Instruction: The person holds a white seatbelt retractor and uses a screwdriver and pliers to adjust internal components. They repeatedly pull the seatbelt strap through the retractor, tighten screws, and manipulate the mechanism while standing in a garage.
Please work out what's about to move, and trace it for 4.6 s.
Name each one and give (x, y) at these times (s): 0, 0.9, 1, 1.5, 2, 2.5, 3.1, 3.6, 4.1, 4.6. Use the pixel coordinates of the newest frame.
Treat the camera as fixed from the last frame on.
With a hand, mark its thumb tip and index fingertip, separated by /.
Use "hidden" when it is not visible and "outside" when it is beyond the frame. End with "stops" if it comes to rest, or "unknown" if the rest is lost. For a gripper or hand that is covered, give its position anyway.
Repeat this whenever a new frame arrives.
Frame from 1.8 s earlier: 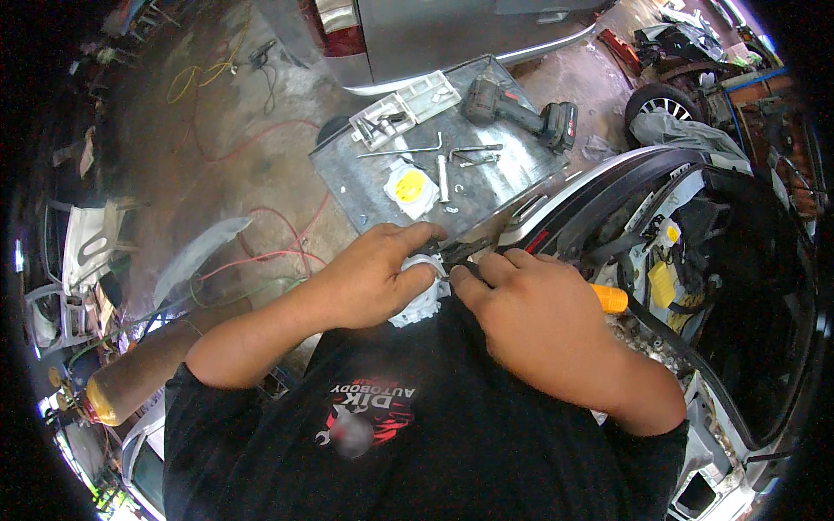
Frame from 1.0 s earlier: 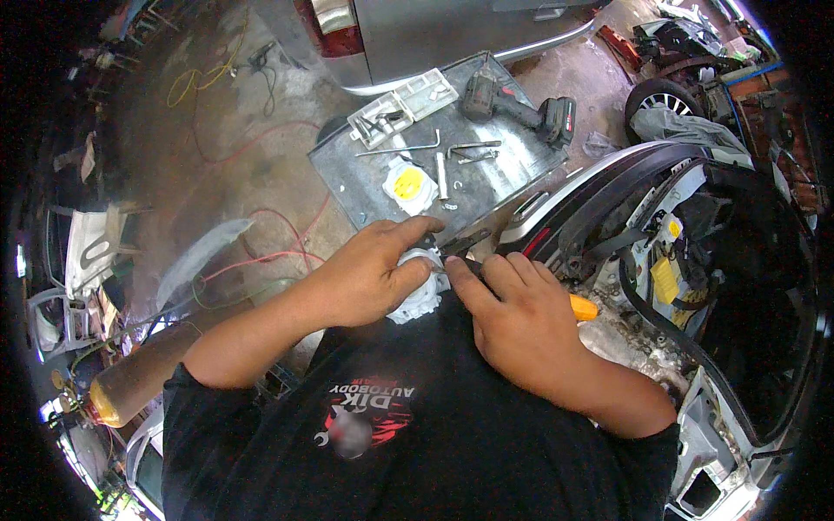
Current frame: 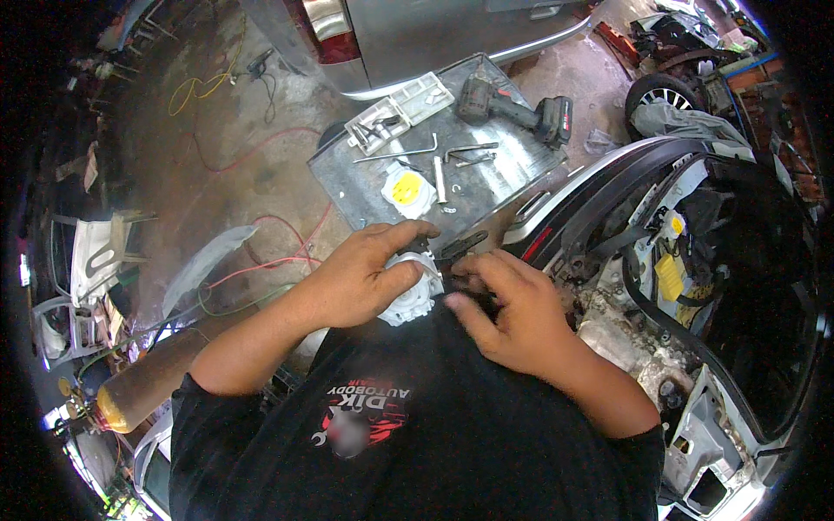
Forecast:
white seatbelt retractor: (413, 285) (384, 277) (381, 278) (386, 281) (377, 284) (397, 314) (343, 319) (297, 310) (282, 307) (277, 304)
yellow-handled screwdriver: hidden hidden hidden (510, 140) (485, 131) stops
left hand: (416, 269)/(430, 230) (386, 322)/(410, 238) (385, 323)/(409, 240) (389, 321)/(413, 243) (376, 332)/(398, 235) (393, 368)/(392, 242) (322, 332)/(351, 255) (294, 316)/(305, 263) (265, 306)/(296, 258) (265, 297)/(294, 262)
right hand: (459, 301)/(462, 276) (481, 176)/(490, 175) (481, 176)/(488, 174) (475, 143)/(467, 128) (432, 277)/(409, 225) (455, 272)/(434, 237) (405, 288)/(390, 254) (327, 287)/(329, 248) (319, 268)/(323, 236) (309, 290)/(312, 249)

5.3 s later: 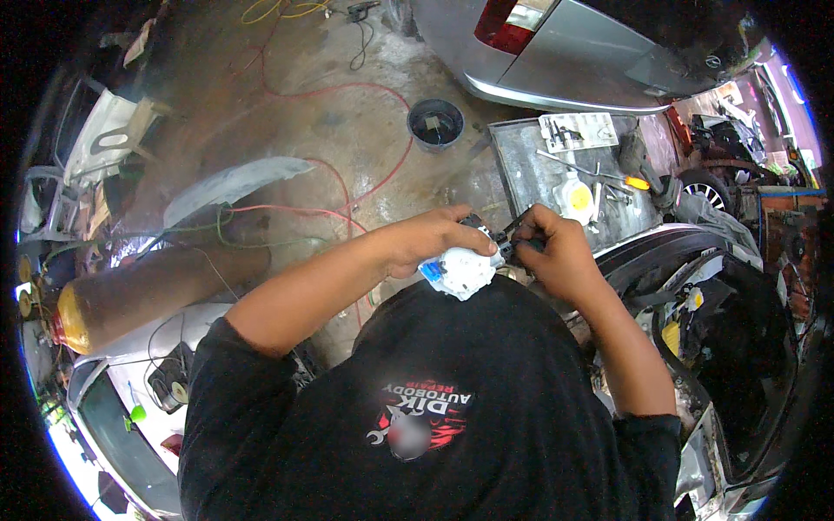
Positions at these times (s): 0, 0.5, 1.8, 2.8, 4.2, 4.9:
white seatbelt retractor: (465, 266) (489, 263) (527, 261) (565, 256) stops
left hand: (491, 246)/(491, 233) (512, 241)/(502, 233) (551, 267)/(552, 248) (579, 273)/(574, 234) (598, 265)/(581, 237) (592, 264)/(575, 235)
right hand: (521, 247)/(529, 235) (549, 244)/(556, 239) (591, 271)/(596, 255) (629, 232)/(628, 218) (603, 246)/(603, 236) (596, 270)/(595, 236)

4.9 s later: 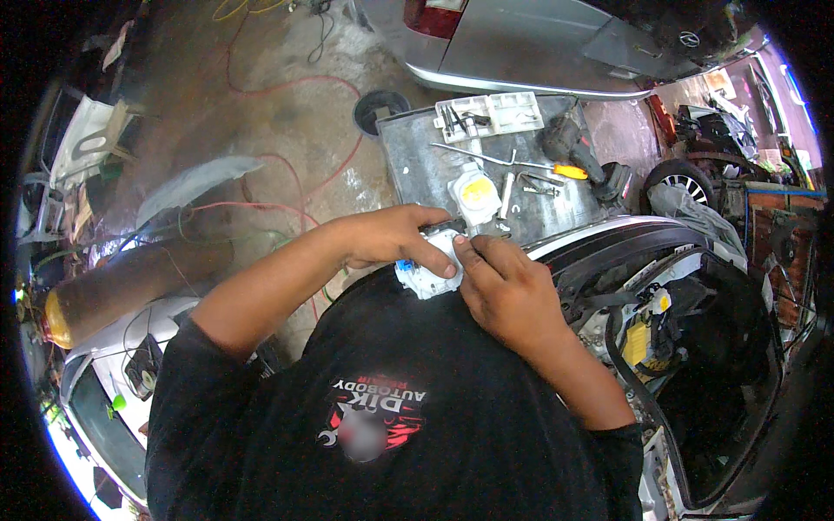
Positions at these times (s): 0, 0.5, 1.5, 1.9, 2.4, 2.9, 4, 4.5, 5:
white seatbelt retractor: (433, 263) (433, 260) (435, 270) (444, 274) stops
left hand: (453, 274)/(459, 236) (454, 279)/(452, 232) (453, 288)/(459, 246) (461, 295)/(460, 252) (459, 296)/(460, 247) (462, 296)/(459, 249) (462, 296)/(465, 250) (460, 292)/(465, 253) (460, 287)/(467, 245)
right hand: (467, 280)/(460, 241) (472, 281)/(458, 235) (467, 259)/(470, 248) (470, 261)/(474, 252) (474, 262)/(478, 254) (469, 257)/(479, 252) (478, 274)/(479, 261) (480, 270)/(487, 259) (478, 264)/(478, 252)

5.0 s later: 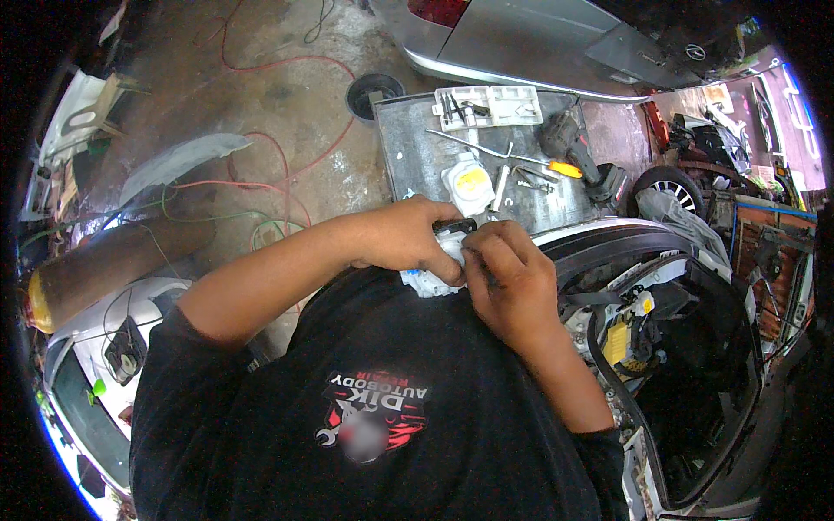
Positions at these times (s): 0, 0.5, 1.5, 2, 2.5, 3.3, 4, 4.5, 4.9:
white seatbelt retractor: (438, 262) (441, 263) (442, 267) (424, 254) (409, 261) (424, 241) (419, 223) (416, 218) (417, 215)
yellow-handled screwdriver: (550, 164) (550, 164) (550, 164) (550, 164) (559, 166) (505, 276) (474, 294) (468, 289) (491, 271)
left hand: (452, 280)/(459, 236) (452, 281)/(456, 239) (457, 290)/(457, 242) (454, 263)/(449, 223) (432, 253)/(437, 239) (433, 235)/(441, 216) (407, 253)/(442, 200) (401, 245)/(437, 194) (401, 236)/(443, 196)
right hand: (472, 257)/(474, 245) (475, 266)/(474, 245) (477, 258)/(480, 249) (533, 233)/(537, 218) (544, 182)/(540, 166) (497, 258)/(491, 252) (445, 303)/(462, 270) (447, 301)/(454, 276) (469, 281)/(474, 267)

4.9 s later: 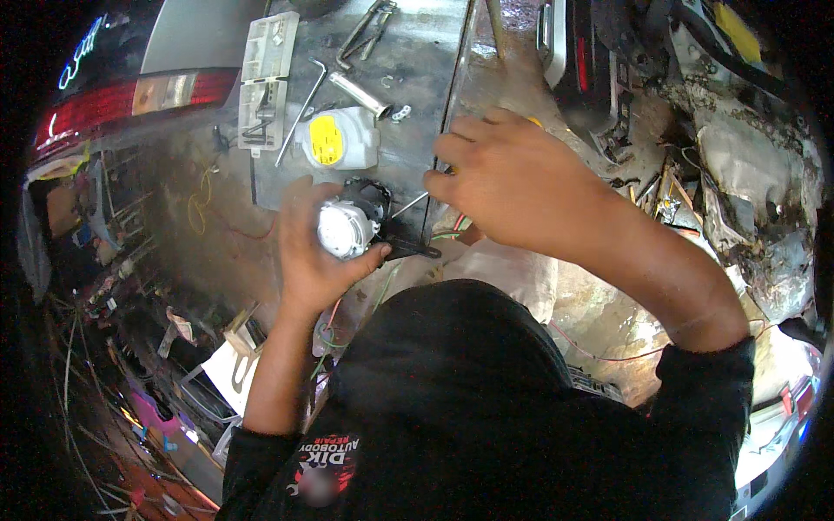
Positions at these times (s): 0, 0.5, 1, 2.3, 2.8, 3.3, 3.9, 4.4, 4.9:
yellow-handled screwdriver: (452, 176) (434, 171) (458, 186) (459, 216) (448, 178) (470, 229) (454, 227) stops
left hand: (375, 246)/(335, 187) (371, 242)/(334, 189) (367, 250)/(346, 188) (374, 241)/(342, 187) (377, 244)/(342, 189) (381, 249)/(341, 182) (379, 254)/(330, 190) (381, 257)/(327, 195) (377, 257)/(325, 202)
right hand: (463, 207)/(448, 187) (480, 207)/(440, 174) (454, 199)/(462, 183) (453, 234)/(459, 221) (456, 186)/(467, 171) (478, 236)/(479, 229) (463, 245)/(459, 224) (451, 236)/(448, 226) (450, 243)/(451, 230)

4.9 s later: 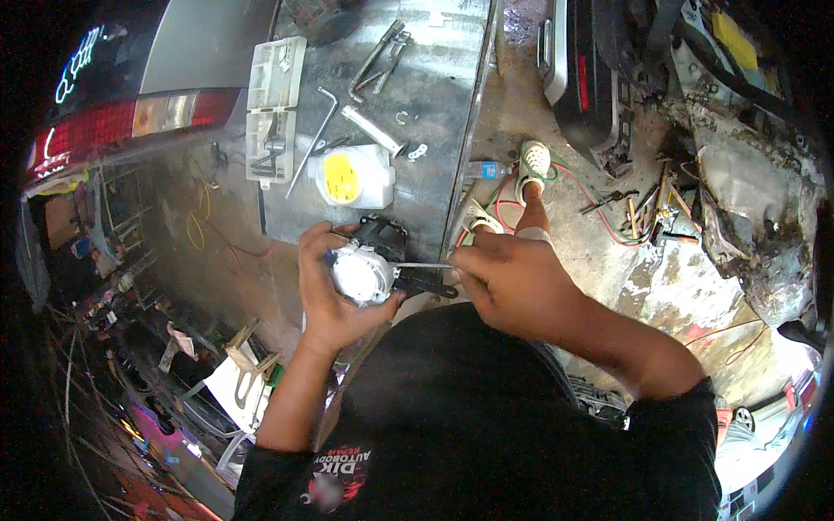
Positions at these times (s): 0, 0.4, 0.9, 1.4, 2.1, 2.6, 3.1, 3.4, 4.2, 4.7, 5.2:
white seatbelt retractor: (365, 270) (360, 270) (362, 265) (364, 266) (370, 263) (383, 270) (396, 275) (402, 279) (414, 257) (419, 257) (425, 254)
yellow-handled screwdriver: (476, 267) (478, 276) (424, 257) (427, 260) (440, 259) (448, 268) (465, 238) (452, 233) (439, 209) (426, 202) (440, 203)
left hand: (392, 290)/(340, 240) (384, 288)/(350, 237) (389, 286)/(340, 234) (393, 284)/(342, 234) (400, 283)/(347, 233) (411, 294)/(349, 231) (426, 300)/(344, 233) (431, 307)/(362, 239) (460, 300)/(360, 239) (457, 299)/(372, 230) (460, 298)/(378, 223)
right hand: (466, 280)/(466, 267) (472, 291)/(471, 271) (402, 298)/(409, 263) (415, 292)/(411, 263) (426, 274)/(409, 265) (439, 280)/(424, 267) (456, 271)/(432, 236) (448, 264)/(406, 220) (435, 250)/(418, 216) (426, 244)/(409, 222) (441, 247)/(419, 214)

